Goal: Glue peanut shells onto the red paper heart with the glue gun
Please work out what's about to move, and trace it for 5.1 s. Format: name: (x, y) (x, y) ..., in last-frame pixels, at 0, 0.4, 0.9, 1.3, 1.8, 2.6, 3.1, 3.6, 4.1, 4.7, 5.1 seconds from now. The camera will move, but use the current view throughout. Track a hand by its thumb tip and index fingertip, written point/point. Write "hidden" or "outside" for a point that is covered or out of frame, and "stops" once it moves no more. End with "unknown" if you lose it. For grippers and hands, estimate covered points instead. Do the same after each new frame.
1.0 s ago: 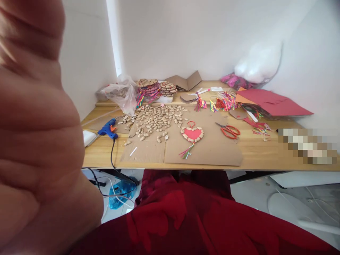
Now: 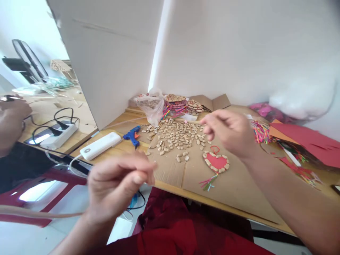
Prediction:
blue hot glue gun: (132, 135) (132, 135) (134, 127) (205, 98) (321, 145) (274, 153) (274, 142) (262, 146) (251, 149) stops
left hand: (152, 175)/(157, 172) (153, 202)/(160, 205) (147, 208)/(155, 213) (142, 191)/(148, 193) (148, 156)/(146, 153) (148, 152)/(147, 152) (146, 153)/(146, 154) (145, 150)/(146, 151) (142, 149)/(144, 150) (150, 147)/(149, 145) (151, 155)/(154, 156)
right hand: (205, 118)/(201, 126) (135, 138)/(140, 139) (134, 133)/(138, 130) (205, 112)/(201, 109) (327, 170)/(307, 170) (274, 160)/(263, 156) (272, 150)/(267, 150) (259, 153)/(255, 153) (251, 156)/(245, 156) stops

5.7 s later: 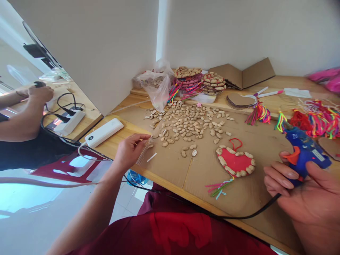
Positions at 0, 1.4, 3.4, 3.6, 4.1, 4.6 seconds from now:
blue hot glue gun: (305, 152) (305, 150) (309, 156) (305, 155) (298, 156) (296, 155)
peanut shell: (150, 146) (129, 120) hidden hidden hidden hidden
left hand: (145, 141)/(150, 137) (138, 120)/(134, 118) (32, 32)/(25, 19) (126, 106)/(127, 104) (151, 143)/(146, 142) (71, 93)/(55, 107)
right hand: (301, 162)/(293, 167) (299, 162)/(296, 170) (279, 159)/(276, 156) (275, 159)/(273, 156) (271, 160)/(271, 156) (269, 159)/(272, 157)

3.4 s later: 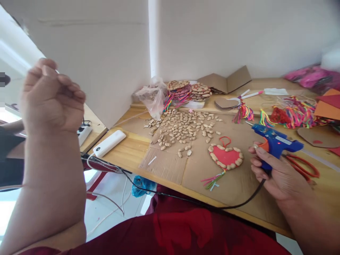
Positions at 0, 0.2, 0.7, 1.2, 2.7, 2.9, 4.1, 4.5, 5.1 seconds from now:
blue hot glue gun: (276, 142) (273, 142) (268, 143) (267, 143) (193, 125) (194, 125) (201, 123) (206, 123) (206, 122)
left hand: (64, 77)/(61, 71) (126, 118)/(128, 116) (151, 148)/(146, 148) (86, 113)/(74, 124) (182, 144)/(182, 143) (181, 142)/(183, 141) (176, 144)/(175, 138) (130, 131)/(131, 126) (132, 134)/(130, 132)
right hand: (253, 147)/(255, 146) (251, 148)/(253, 147) (248, 149)/(251, 146) (248, 149)/(252, 148) (185, 134)/(187, 137) unknown

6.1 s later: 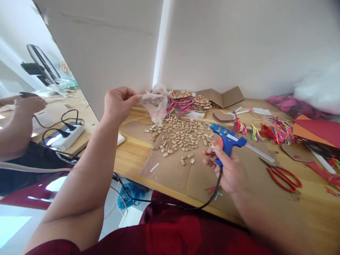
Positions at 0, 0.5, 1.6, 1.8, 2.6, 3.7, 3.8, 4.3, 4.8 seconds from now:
blue hot glue gun: (228, 140) (234, 143) (233, 145) (231, 145) (212, 126) (192, 114) (195, 114) (170, 112) (167, 120)
left hand: (140, 97)/(139, 98) (146, 119)/(147, 119) (155, 150)/(144, 154) (138, 147)/(130, 145) (153, 122)/(153, 128) (41, 107)/(60, 100) (58, 111)/(71, 111) (137, 126)/(141, 134) (151, 130)/(161, 127)
right hand: (214, 145)/(213, 143) (221, 149)/(219, 146) (220, 151)/(219, 149) (218, 151)/(217, 149) (201, 132)/(200, 132) (179, 117)/(184, 120) (182, 117)/(186, 120) (160, 116)/(160, 120) (156, 124)/(159, 132)

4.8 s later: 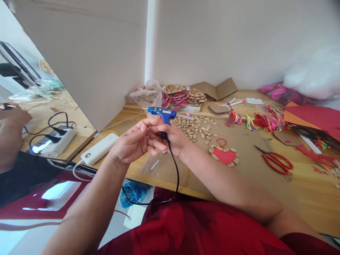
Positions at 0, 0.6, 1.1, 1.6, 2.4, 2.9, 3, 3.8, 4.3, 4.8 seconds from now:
blue hot glue gun: (164, 115) (185, 111) (196, 110) (199, 107) (193, 109) (200, 112) (198, 112) (218, 124) (223, 125) (237, 130)
left hand: (149, 126)/(159, 123) (101, 126)/(96, 123) (72, 131)/(75, 141) unknown
right hand: (153, 120)/(157, 128) (174, 114)/(177, 117) (184, 111)/(187, 115) (186, 109)/(190, 114) (182, 114)/(185, 116) (190, 119)/(190, 120) (188, 119)/(189, 119) (208, 131)/(207, 130) (212, 134)/(212, 133) (226, 140)/(222, 138)

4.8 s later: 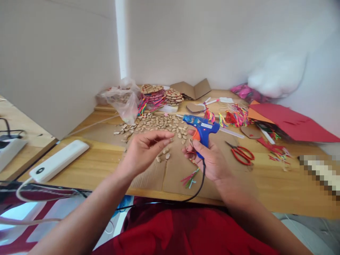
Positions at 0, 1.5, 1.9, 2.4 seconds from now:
blue hot glue gun: (202, 129) (232, 137) (228, 138) (226, 138)
left hand: (171, 140)/(172, 136) (193, 155)/(195, 153) (194, 152)/(196, 151) (191, 147)/(194, 146)
right hand: (192, 140)/(191, 137) (223, 143)/(219, 141) (220, 144)/(217, 143) (219, 144)/(215, 143)

